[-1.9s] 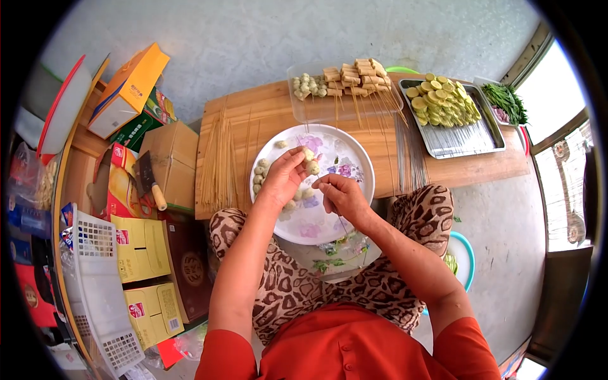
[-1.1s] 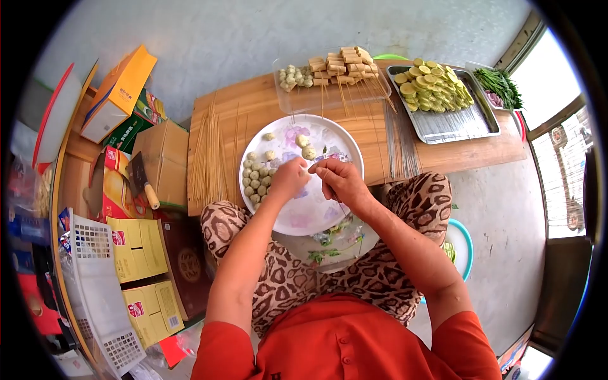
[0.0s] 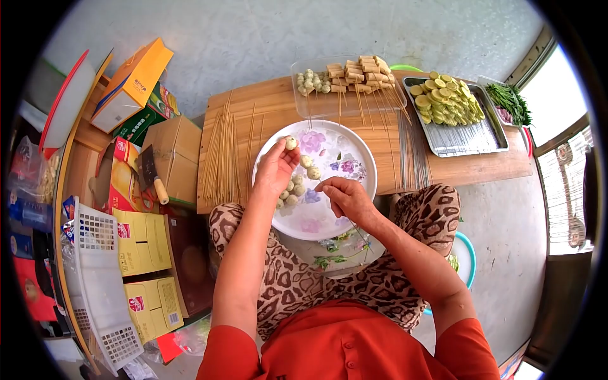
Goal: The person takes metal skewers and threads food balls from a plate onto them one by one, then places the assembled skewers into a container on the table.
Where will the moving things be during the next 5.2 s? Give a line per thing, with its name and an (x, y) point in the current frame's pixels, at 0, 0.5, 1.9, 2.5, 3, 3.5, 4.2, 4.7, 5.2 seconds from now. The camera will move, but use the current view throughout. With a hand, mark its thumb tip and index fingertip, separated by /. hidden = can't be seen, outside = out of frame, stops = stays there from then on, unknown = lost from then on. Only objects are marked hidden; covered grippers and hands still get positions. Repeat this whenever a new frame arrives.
thin metal skewer: (323, 187) (325, 185) (330, 179) (329, 184) (328, 189) (326, 190) (324, 192) (325, 190) (303, 177)
pale food ball: (313, 172) (314, 168) (321, 167) (321, 174) (321, 181) (319, 182) (315, 183) (316, 179) (286, 164)
pale food ball: (306, 161) (306, 156) (314, 156) (313, 164) (313, 171) (310, 171) (307, 173) (307, 168) (277, 156)
pale food ball: (291, 142) (297, 143) (306, 145) (304, 153) (303, 161) (301, 162) (298, 164) (298, 158) (267, 148)
pale food ball: hidden hidden hidden hidden (277, 145) (277, 145) (285, 147) (293, 148) (259, 140)
left hand: (282, 140)/(288, 139) (289, 140)/(296, 139) (296, 144)/(304, 142) (303, 192)/(303, 187) (271, 144)/(275, 143) (268, 143)/(273, 144) (277, 144)/(282, 144) (286, 147)/(289, 146) (258, 142)/(258, 137)

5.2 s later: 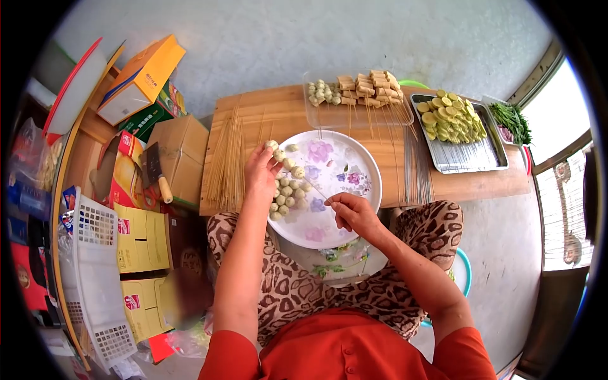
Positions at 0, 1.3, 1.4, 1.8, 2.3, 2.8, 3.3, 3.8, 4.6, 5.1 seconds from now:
thin metal skewer: (313, 186) (338, 105) (339, 104) (340, 113) stops
thin metal skewer: hidden hidden hidden hidden hidden (411, 171) (410, 176) (334, 219) (331, 192) (339, 198)
pale food ball: (297, 172) (329, 93) (329, 92) (330, 99) hidden hidden hidden hidden hidden hidden
pale food ball: (289, 163) (328, 85) (327, 85) (329, 92) hidden hidden hidden hidden hidden hidden
pale food ball: (279, 155) (326, 78) (325, 79) (326, 87) hidden hidden hidden hidden hidden hidden
pale food ball: (272, 146) (324, 73) (322, 75) (323, 82) hidden hidden hidden hidden hidden hidden
pale food ball: hidden hidden hidden hidden hidden hidden hidden hidden (302, 207) (299, 182)
left hand: (270, 148)/(269, 144) (256, 146)/(262, 142) (255, 144)/(261, 141) (260, 141)/(265, 139) (268, 149)/(274, 146) (280, 157)/(286, 155) (294, 159)/(299, 157) (315, 168)/(316, 162) (296, 166)/(299, 164) (307, 207)/(309, 199)
right hand: (335, 204)/(328, 207) (337, 103)/(336, 107) (338, 102)/(336, 106) (348, 103)/(349, 103) (411, 161)/(413, 166) (409, 192)/(412, 190) (405, 194)/(405, 199) (342, 262)/(343, 266) (348, 205)/(344, 206) (343, 210)/(343, 212)

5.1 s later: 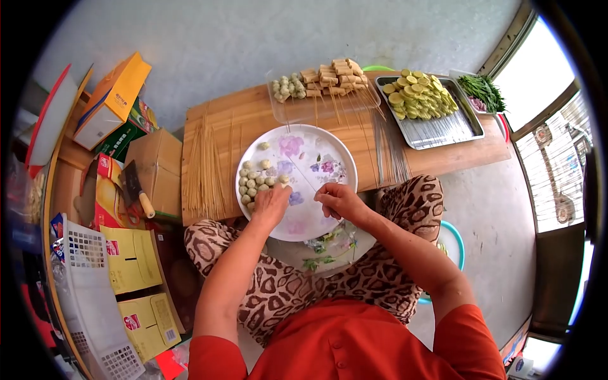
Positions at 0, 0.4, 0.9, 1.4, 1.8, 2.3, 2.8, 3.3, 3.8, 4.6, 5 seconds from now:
thin metal skewer: (313, 186) (307, 189) (304, 191) (306, 192) (307, 193) (313, 192) (323, 189) (324, 193) (314, 203) (315, 200) (318, 196)
pale food ball: (270, 177) (264, 154) (269, 153) (270, 152) (274, 154) (284, 157) (308, 164) (309, 171) (297, 184) (299, 180) (302, 174)
pale food ball: hidden hidden hidden hidden hidden hidden hidden hidden (271, 155) (281, 157) (296, 163)
left hand: (285, 202)/(285, 193) (261, 155)/(267, 152) (263, 154)/(270, 153) (265, 153)/(272, 151) (270, 154)/(276, 152) (280, 157)/(287, 155) (290, 176)/(287, 172) (290, 175)/(288, 170) (264, 154)/(265, 153) (273, 155)/(277, 155) (287, 160)/(293, 160)

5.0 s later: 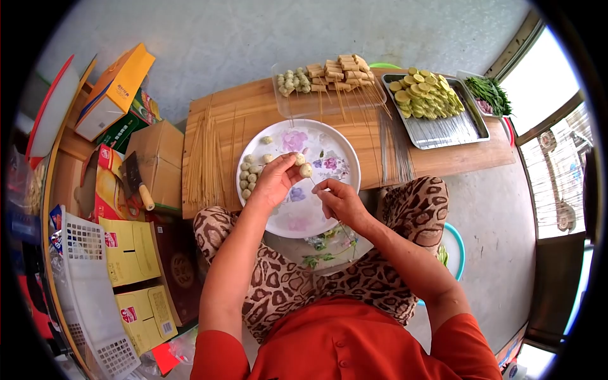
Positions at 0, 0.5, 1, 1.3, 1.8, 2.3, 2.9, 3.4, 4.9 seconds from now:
thin metal skewer: (320, 193) (326, 195) (334, 192) (334, 193) (325, 197) (322, 196) (324, 189) (326, 189) (317, 196)
pale food ball: (305, 170) (315, 175) (321, 170) (323, 175) (314, 184) (314, 183) (317, 177) (318, 176) (308, 185)
pale food ball: (299, 159) (309, 162) (316, 159) (317, 163) (307, 174) (307, 172) (310, 165) (311, 166) (299, 175)
pale food ball: hidden hidden hidden hidden (283, 148) (287, 149) (302, 156) (304, 157) (292, 166)
left hand: (291, 155)/(296, 155) (300, 158)/(305, 157) (296, 177)/(299, 165) (297, 167)/(297, 161) (277, 146)/(281, 149) (280, 147)/(286, 149) (296, 155)/(301, 154) (283, 194)/(278, 191) (273, 147)/(279, 148)
right hand: (320, 194)/(317, 195) (321, 187)/(319, 191) (328, 183)/(324, 187) (329, 187)/(326, 192) (323, 197)/(321, 200) (323, 194)/(320, 199) (325, 189)/(320, 192) (325, 190)/(322, 193) (318, 198)/(315, 202)

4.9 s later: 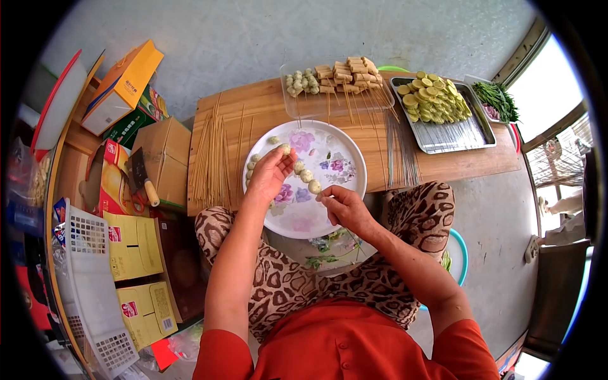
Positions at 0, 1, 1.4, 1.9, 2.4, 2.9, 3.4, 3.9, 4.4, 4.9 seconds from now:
thin metal skewer: (323, 198) (319, 195) (320, 196) (318, 196) (304, 176) (313, 91) (317, 95) (317, 102) stops
pale food ball: (314, 186) (308, 179) (310, 180) (308, 179) (283, 152) (300, 73) (309, 86) hidden hidden hidden
pale food ball: (306, 176) (301, 167) (303, 168) (301, 167) (274, 143) (296, 68) (304, 79) hidden hidden hidden
pale food ball: (298, 167) (294, 156) (296, 157) (294, 157) (267, 137) (292, 63) (300, 73) hidden hidden hidden
pale food ball: (285, 149) (288, 147) (290, 147) (288, 147) (260, 130) (289, 60) (297, 68) hidden hidden hidden
left hand: (280, 147)/(286, 148) (284, 147)/(290, 144) (286, 150)/(292, 145) (284, 150)/(289, 144) (245, 140)/(249, 137) (243, 135)/(252, 130) (251, 132)/(259, 130) (260, 141)/(267, 138) (267, 143)/(275, 140) (275, 144)/(282, 141)
right hand: (324, 199)/(321, 203) (322, 201)/(318, 203) (322, 201)/(320, 204) (322, 199)/(318, 201) (319, 193)/(313, 194) (315, 94)/(314, 97) (313, 96)/(315, 97) (389, 136)/(389, 142) (389, 162)/(395, 162) (393, 165)/(394, 170)

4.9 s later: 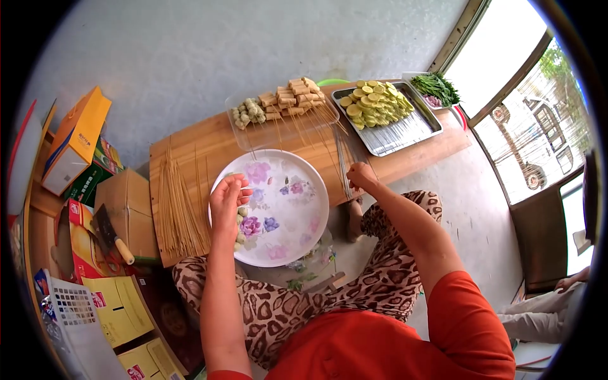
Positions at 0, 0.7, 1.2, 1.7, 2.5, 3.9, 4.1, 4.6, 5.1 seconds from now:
thin metal skewer: (344, 164) (297, 229) (292, 218) (297, 212) (295, 213) (302, 215) (295, 210) (290, 217) (290, 219)
pale food ball: hidden (230, 176) (230, 176) (230, 176) (238, 193) (251, 210) (254, 183) (245, 181) (249, 182)
left hand: (237, 181)/(243, 178) (260, 190)/(267, 189) (280, 206)/(283, 208) (260, 200)/(259, 196) (237, 185)/(232, 177) (253, 214)/(247, 207) (254, 187)/(253, 186) (238, 182)/(243, 181) (242, 181)/(246, 180)
right hand: (350, 176)/(351, 180) (315, 252)/(318, 254) (299, 231)/(295, 232) (298, 213)/(292, 217) (292, 211)/(288, 215) (295, 209)/(293, 213) (294, 209)/(291, 214) (287, 217)/(282, 221) (286, 218)/(283, 222)

